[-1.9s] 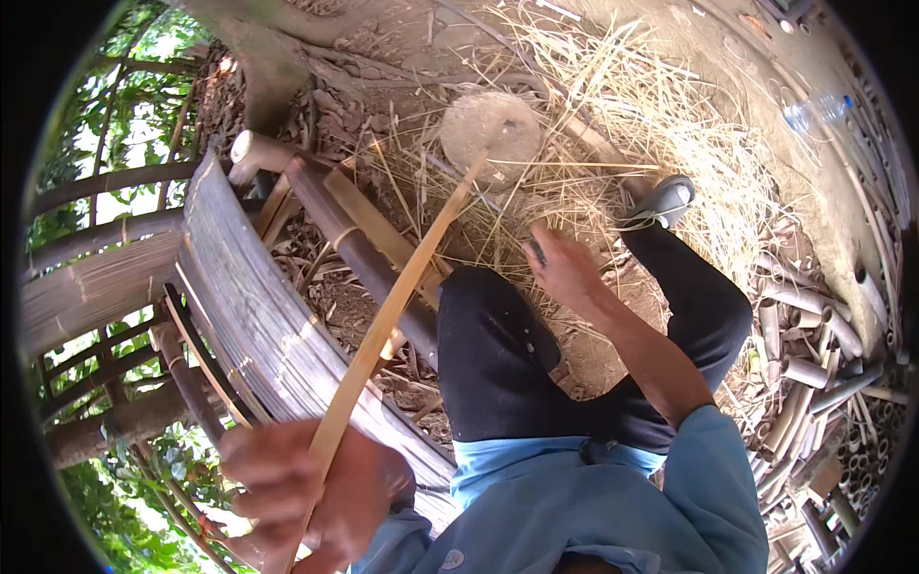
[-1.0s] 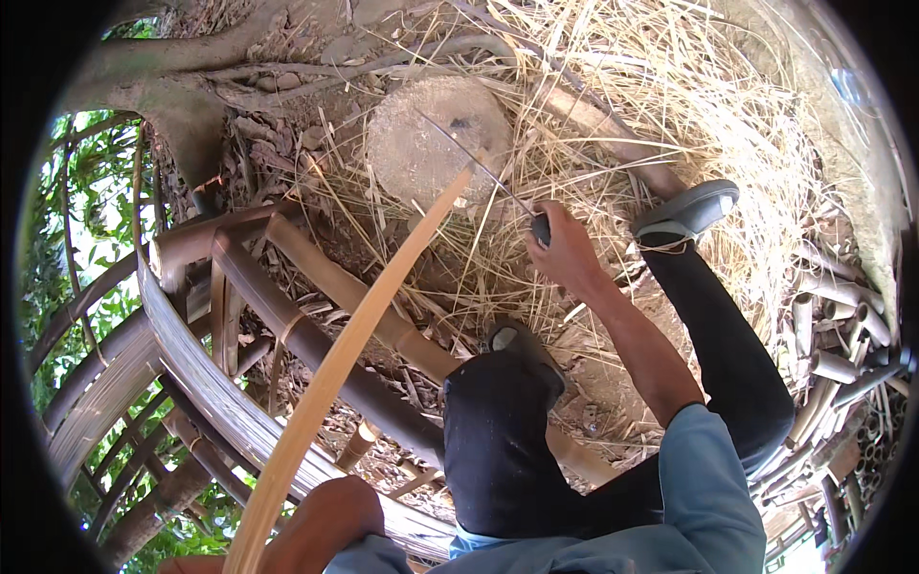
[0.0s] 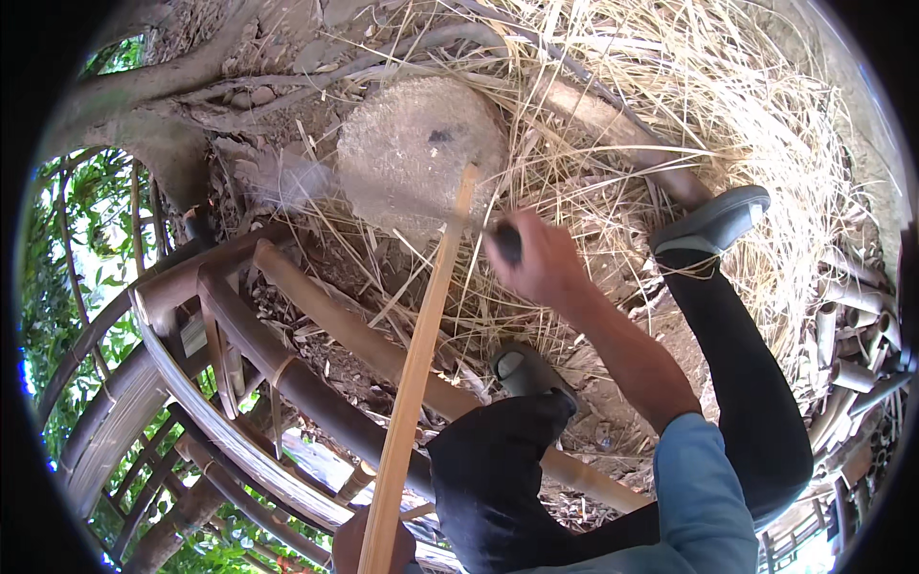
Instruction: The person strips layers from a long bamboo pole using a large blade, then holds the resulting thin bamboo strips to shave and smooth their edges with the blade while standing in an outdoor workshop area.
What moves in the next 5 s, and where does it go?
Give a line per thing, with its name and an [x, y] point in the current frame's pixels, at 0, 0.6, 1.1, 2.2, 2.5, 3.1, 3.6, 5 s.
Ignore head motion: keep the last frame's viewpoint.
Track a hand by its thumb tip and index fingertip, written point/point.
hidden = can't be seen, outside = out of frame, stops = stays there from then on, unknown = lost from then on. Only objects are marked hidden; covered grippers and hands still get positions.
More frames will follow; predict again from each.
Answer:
long thin bamboo strip: [418, 364] [401, 370] [318, 354] [320, 356] [322, 356] [323, 350] [306, 359] [264, 505]
machete with black handle: [424, 210] [427, 196] [415, 200] [369, 265] [401, 231] [484, 171] [501, 201] [72, 350]
right hand: [481, 249]/[499, 221] [498, 233]/[514, 221] [477, 251]/[496, 234] [467, 291]/[485, 273] [487, 259]/[497, 244] [517, 236]/[530, 227] [518, 247]/[532, 237] [192, 400]/[185, 373]

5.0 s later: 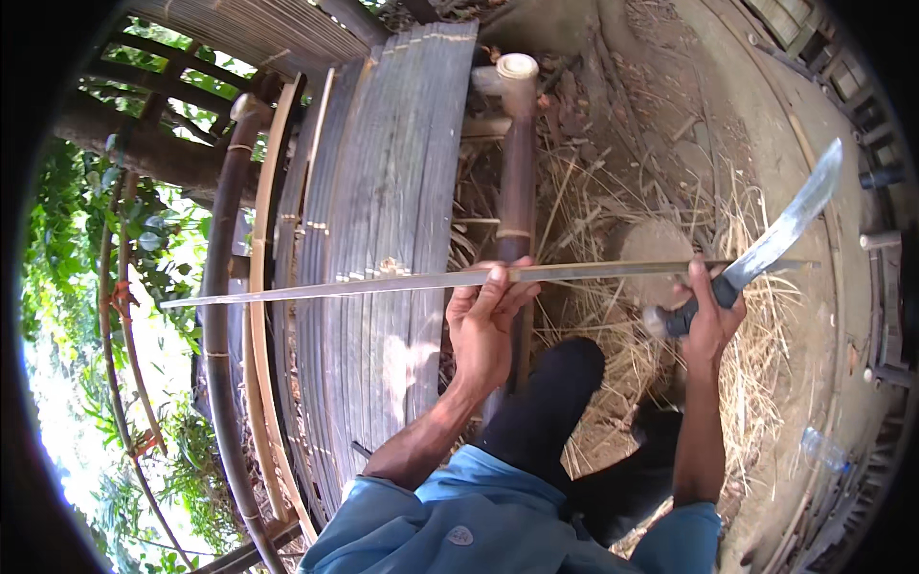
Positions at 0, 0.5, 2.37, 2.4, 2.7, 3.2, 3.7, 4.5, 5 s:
long thin bamboo strip: [467, 277] [461, 300] [442, 427] [439, 427] [444, 425] [448, 432] [449, 433] [464, 416] [469, 414]
machete with black handle: [761, 253] [774, 300] [493, 254] [487, 255] [494, 250] [501, 246] [495, 245] [497, 185] [497, 170]
left hand: [495, 273]/[509, 274] [550, 287]/[546, 275] [433, 493]/[439, 502] [432, 492]/[438, 502] [436, 488]/[441, 497] [441, 495]/[447, 501] [441, 491]/[449, 496] [452, 494]/[457, 493] [453, 493]/[458, 494]
right hand: [696, 266]/[706, 264] [698, 296]/[714, 303] [462, 301]/[474, 304] [459, 300]/[471, 303] [460, 295]/[470, 296] [465, 294]/[473, 295] [471, 287]/[479, 287] [492, 199]/[499, 204] [486, 181]/[490, 189]

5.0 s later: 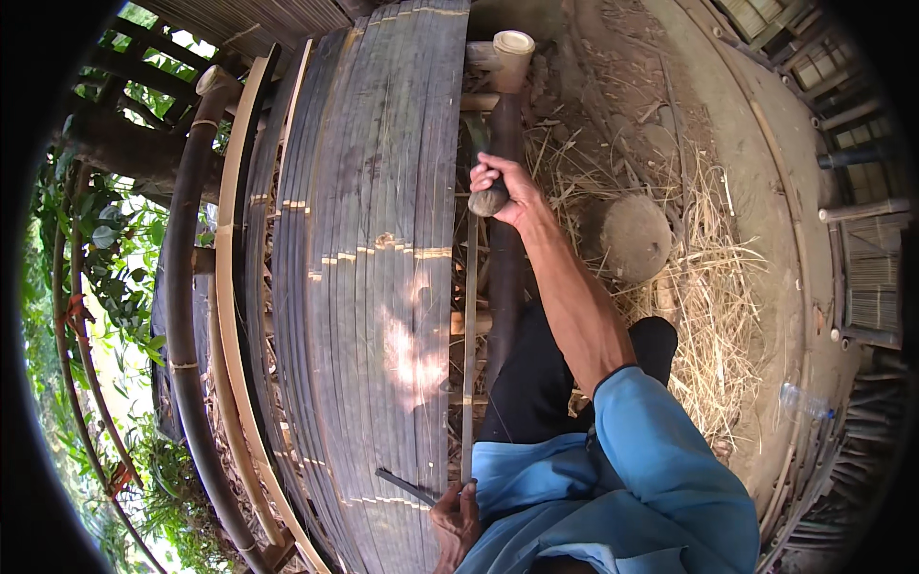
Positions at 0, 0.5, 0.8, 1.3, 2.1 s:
long thin bamboo strip: [468, 402] [466, 406] [453, 445] [455, 480] [465, 544]
machete with black handle: [481, 146] [485, 166] [538, 191] [517, 293] [451, 525]
left hand: [468, 487]/[471, 488] [469, 461]/[460, 453] [459, 466]/[430, 448] [486, 501]/[474, 497] outside
right hand: [470, 157]/[474, 165] [473, 182]/[476, 188] [536, 255]/[545, 241] [579, 310]/[574, 291] [487, 508]/[467, 512]

